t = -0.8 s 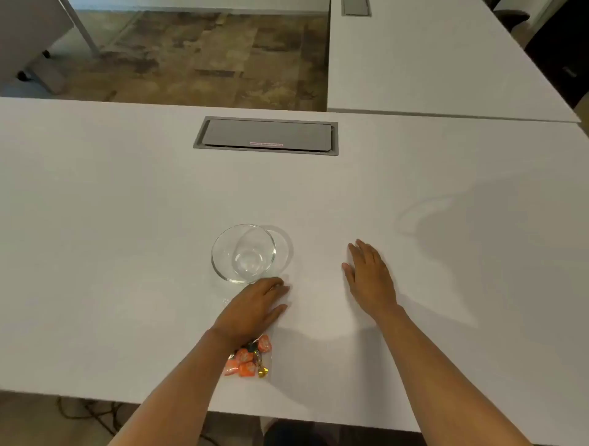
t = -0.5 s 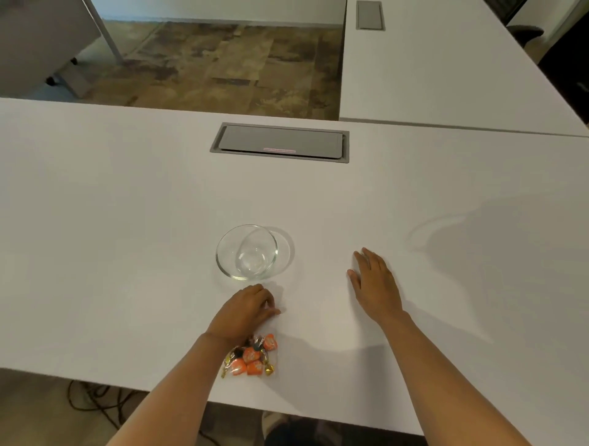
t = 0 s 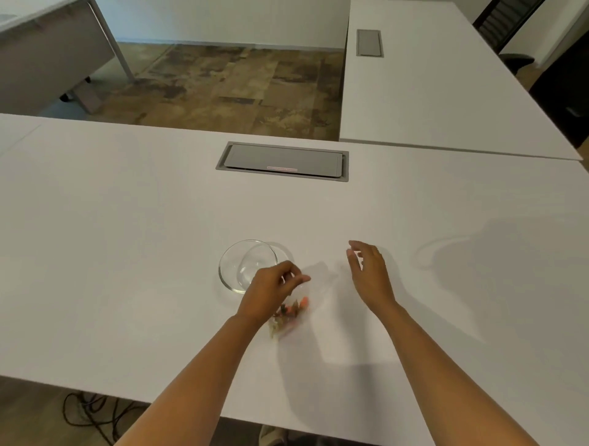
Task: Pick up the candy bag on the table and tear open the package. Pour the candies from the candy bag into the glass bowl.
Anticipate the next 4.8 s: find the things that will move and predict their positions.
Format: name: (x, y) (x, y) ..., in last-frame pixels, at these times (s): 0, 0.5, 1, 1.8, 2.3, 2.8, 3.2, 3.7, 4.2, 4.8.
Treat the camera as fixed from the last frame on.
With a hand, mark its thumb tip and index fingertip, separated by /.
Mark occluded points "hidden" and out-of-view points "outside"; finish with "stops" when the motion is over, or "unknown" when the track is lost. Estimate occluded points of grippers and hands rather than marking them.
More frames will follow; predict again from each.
clear plastic candy bag: (294, 303) (306, 239) (299, 232) (298, 239) (303, 229) (308, 232) (309, 224) (291, 216) (284, 217) (272, 239)
bunch of colorful wrapped candies: (289, 315) (295, 279) (302, 241) (297, 246) (301, 236) (307, 235) (308, 219) (288, 216) (292, 226) (280, 241)
left hand: (308, 278)/(299, 284) (295, 215)/(293, 213) (301, 219)/(294, 212) (305, 219)/(296, 212) (305, 210)/(302, 206) (302, 212)/(305, 209) (296, 207)/(297, 203) (281, 189)/(288, 187) (263, 187)/(261, 185) (244, 230)/(245, 232)
right hand: (351, 251)/(349, 243) (297, 227)/(302, 220) (299, 225)/(304, 216) (311, 224)/(306, 218) (310, 212)/(311, 209) (320, 216)/(318, 221) (322, 211)/(323, 210) (328, 202)/(324, 195) (314, 208)/(301, 209) (302, 212)/(293, 216)

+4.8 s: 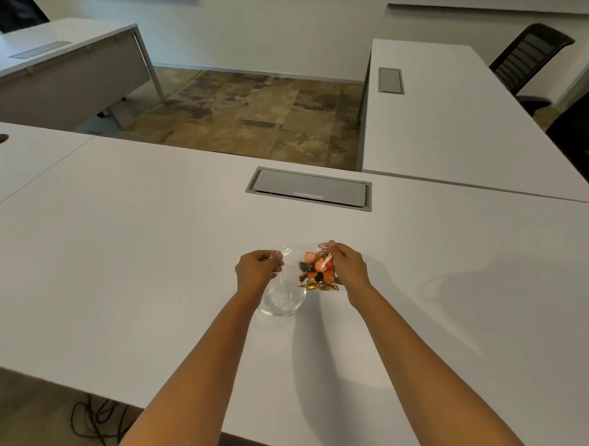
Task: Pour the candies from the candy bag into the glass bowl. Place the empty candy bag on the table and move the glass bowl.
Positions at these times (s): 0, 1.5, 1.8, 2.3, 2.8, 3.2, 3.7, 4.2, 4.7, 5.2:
clear plastic candy bag: (306, 267) (312, 273) (327, 309) (296, 351) (277, 358) (273, 352) stops
clear glass bowl: (281, 292) (281, 292) (281, 292) (281, 292) (281, 292) (281, 292) (281, 289) (302, 274) (395, 248) (443, 250)
bunch of colorful wrapped candies: (318, 270) (279, 298) (279, 298) (279, 298) (279, 298) (279, 298) (275, 292) (295, 271) (401, 243) (459, 242)
left hand: (278, 256)/(278, 257) (280, 256)/(286, 265) (299, 286)/(303, 294) (266, 330)/(268, 331) (247, 341)/(246, 333) (237, 314)/(237, 309) (252, 274)/(253, 274) (271, 261)/(277, 258) (367, 233)/(370, 226) (420, 237)/(420, 233)
right hand: (334, 242)/(323, 245) (347, 253)/(335, 259) (355, 289)/(350, 295) (314, 355)/(321, 342) (296, 361)/(305, 340) (290, 328)/(313, 295) (275, 323)/(296, 277) (293, 300)/(315, 263) (392, 273)/(411, 240) (447, 273)/(457, 243)

